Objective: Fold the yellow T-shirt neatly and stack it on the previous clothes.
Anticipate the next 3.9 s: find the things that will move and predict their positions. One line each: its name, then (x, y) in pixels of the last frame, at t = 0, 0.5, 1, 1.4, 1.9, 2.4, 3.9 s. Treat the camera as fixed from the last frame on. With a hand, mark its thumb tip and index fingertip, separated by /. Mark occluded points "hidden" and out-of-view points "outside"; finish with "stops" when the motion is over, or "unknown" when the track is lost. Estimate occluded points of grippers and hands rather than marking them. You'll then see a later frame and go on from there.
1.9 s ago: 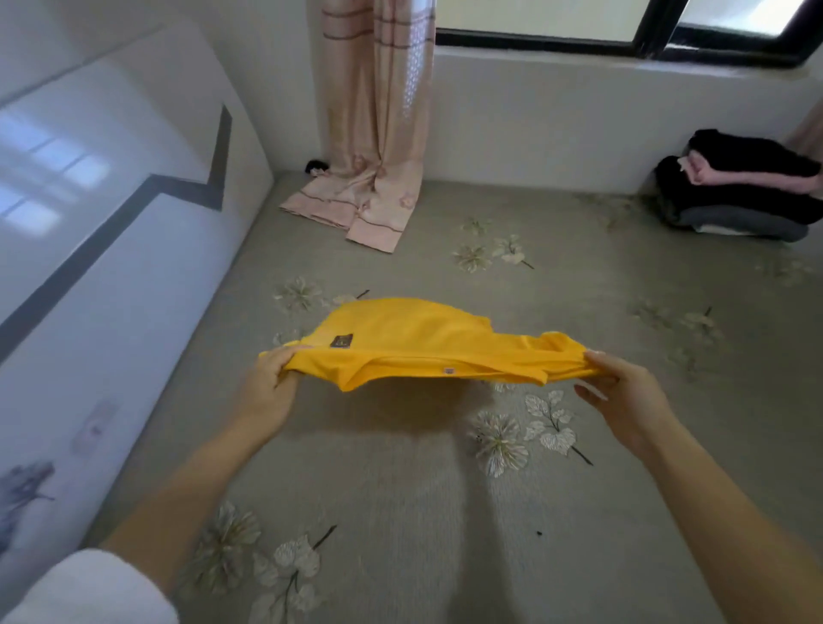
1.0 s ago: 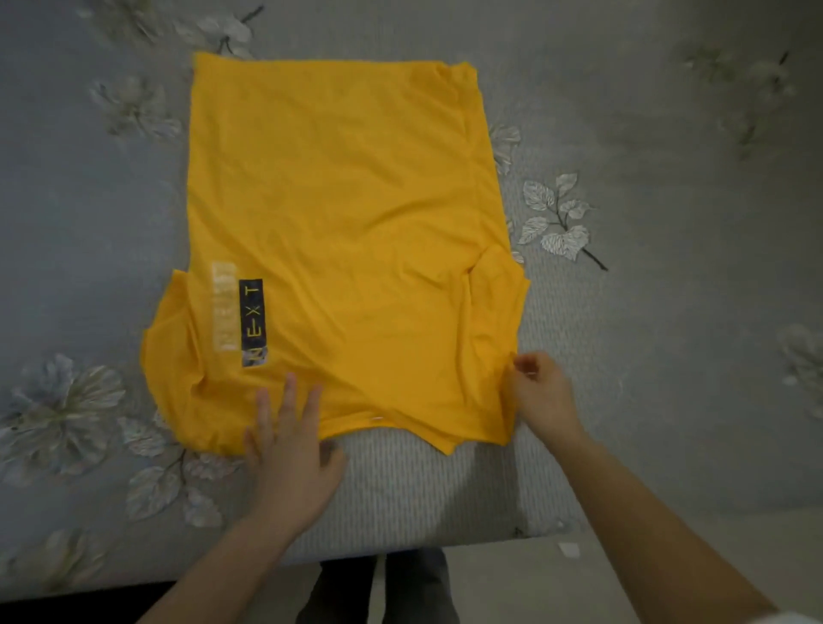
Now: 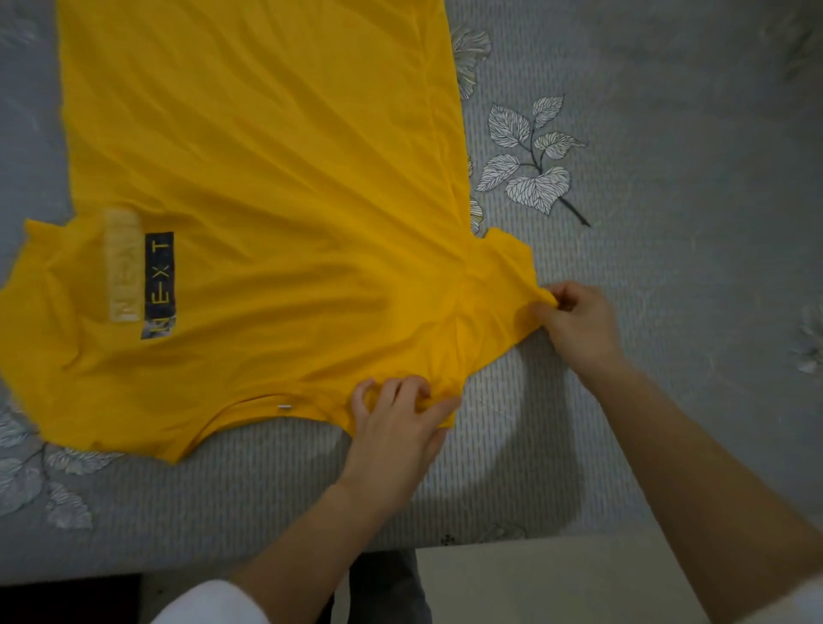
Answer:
yellow T-shirt: (273, 199) (280, 205) (275, 193) (276, 205) (251, 204) (210, 201) (270, 219)
left hand: (443, 437)/(452, 405) (465, 452)/(490, 425) (252, 447)/(234, 397) (201, 443)/(220, 434) (22, 293)/(4, 292) outside (360, 389)/(350, 324)
right hand: (529, 310)/(532, 303) (574, 276)/(599, 263) (330, 459)/(346, 421) (393, 447)/(390, 439) (169, 342)/(175, 269) (170, 345)/(188, 280) (482, 343)/(511, 318)

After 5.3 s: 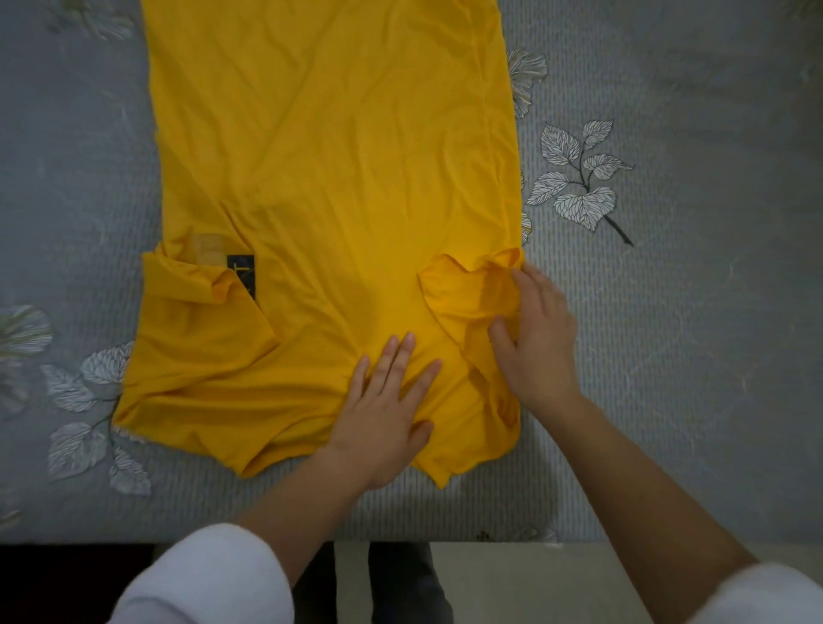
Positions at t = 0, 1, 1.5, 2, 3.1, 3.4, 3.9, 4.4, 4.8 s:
yellow T-shirt: (337, 225) (337, 225) (334, 229) (336, 225) (337, 202) (354, 321) (334, 258) (350, 243) (333, 228)
left hand: (437, 416)/(438, 352) (448, 346)/(446, 325) (418, 321)/(399, 333) (441, 304)/(427, 310) (216, 407)/(229, 390) (239, 524)/(232, 538) (188, 217)/(175, 217) (174, 174)/(150, 155) (171, 281)/(128, 278)
right hand: (495, 313)/(512, 269) (492, 350)/(517, 310) (465, 396)/(485, 341) (482, 353)/(503, 341) (477, 382)/(457, 364) (504, 449)/(513, 444) (465, 186)/(480, 186) (453, 132)/(487, 112) (492, 241)/(510, 222)

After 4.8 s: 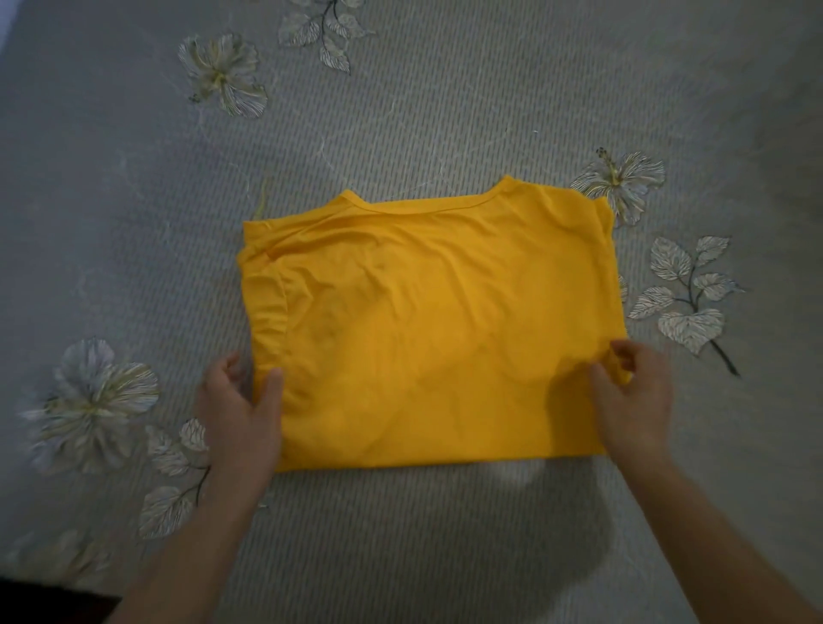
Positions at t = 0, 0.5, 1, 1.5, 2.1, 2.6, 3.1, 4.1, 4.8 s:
yellow T-shirt: (435, 328) (444, 337) (445, 344) (438, 367) (431, 364) (337, 383) (336, 374) (323, 376) (303, 384)
left hand: (277, 366)/(235, 352) (280, 447)/(275, 460) (239, 455)/(243, 466) (286, 476)/(249, 432) (344, 447)/(298, 389) (235, 419)/(263, 413) (289, 462)/(272, 422) (280, 459)/(271, 424) (254, 479)/(238, 446)
right hand: (594, 361)/(614, 342) (619, 441)/(615, 450) (629, 442)/(635, 451) (632, 431)/(641, 430) (604, 404)/(598, 385) (286, 461)/(272, 384) (350, 301)/(398, 267) (281, 257)/(280, 248) (264, 250)/(270, 252)

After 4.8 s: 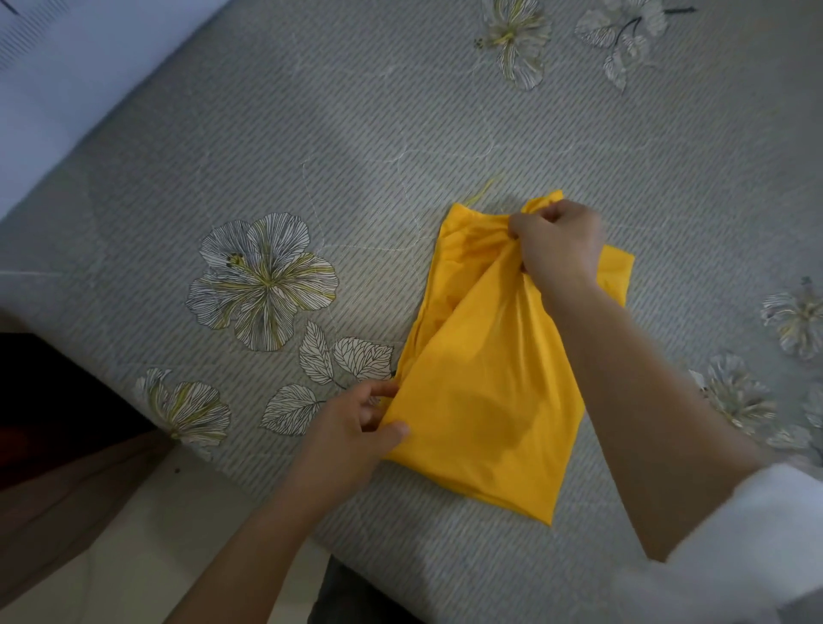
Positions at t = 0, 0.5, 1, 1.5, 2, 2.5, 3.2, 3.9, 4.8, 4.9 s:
yellow T-shirt: (499, 363) (496, 353) (471, 395) (457, 395) outside outside hidden hidden outside outside
left hand: (406, 425)/(404, 388) (418, 428)/(393, 430) (357, 314)/(348, 318) (364, 401)/(349, 381) (636, 543)/(610, 455) outside unknown
right hand: (514, 223)/(527, 228) (541, 259)/(553, 217) (599, 380)/(628, 373) (550, 387)/(565, 377) outside unknown

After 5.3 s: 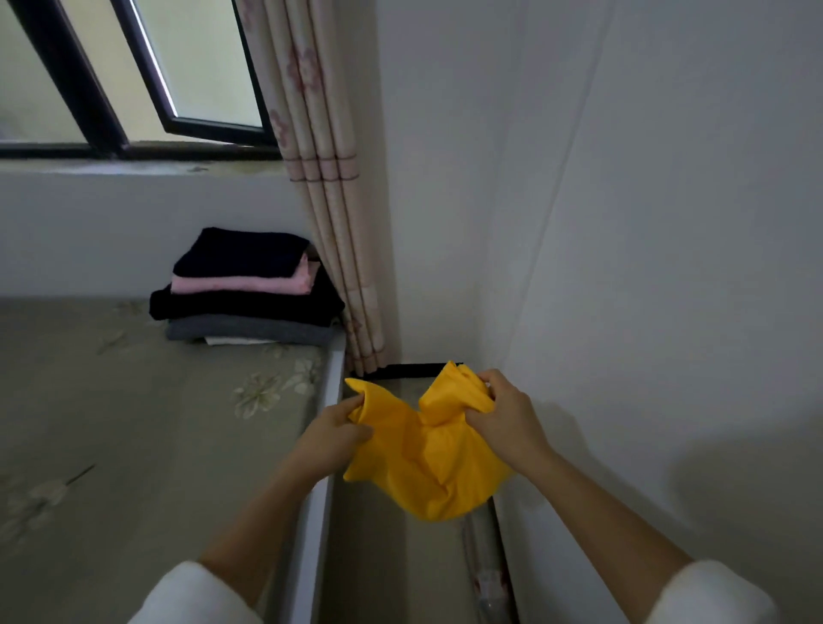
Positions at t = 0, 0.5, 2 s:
yellow T-shirt: (427, 450) (339, 315) (242, 248)
left hand: (371, 426)/(367, 388) (293, 293)/(293, 283) (183, 261)/(175, 258)
right hand: (460, 403)/(467, 376) (356, 279)/(357, 268) (290, 255)/(300, 250)

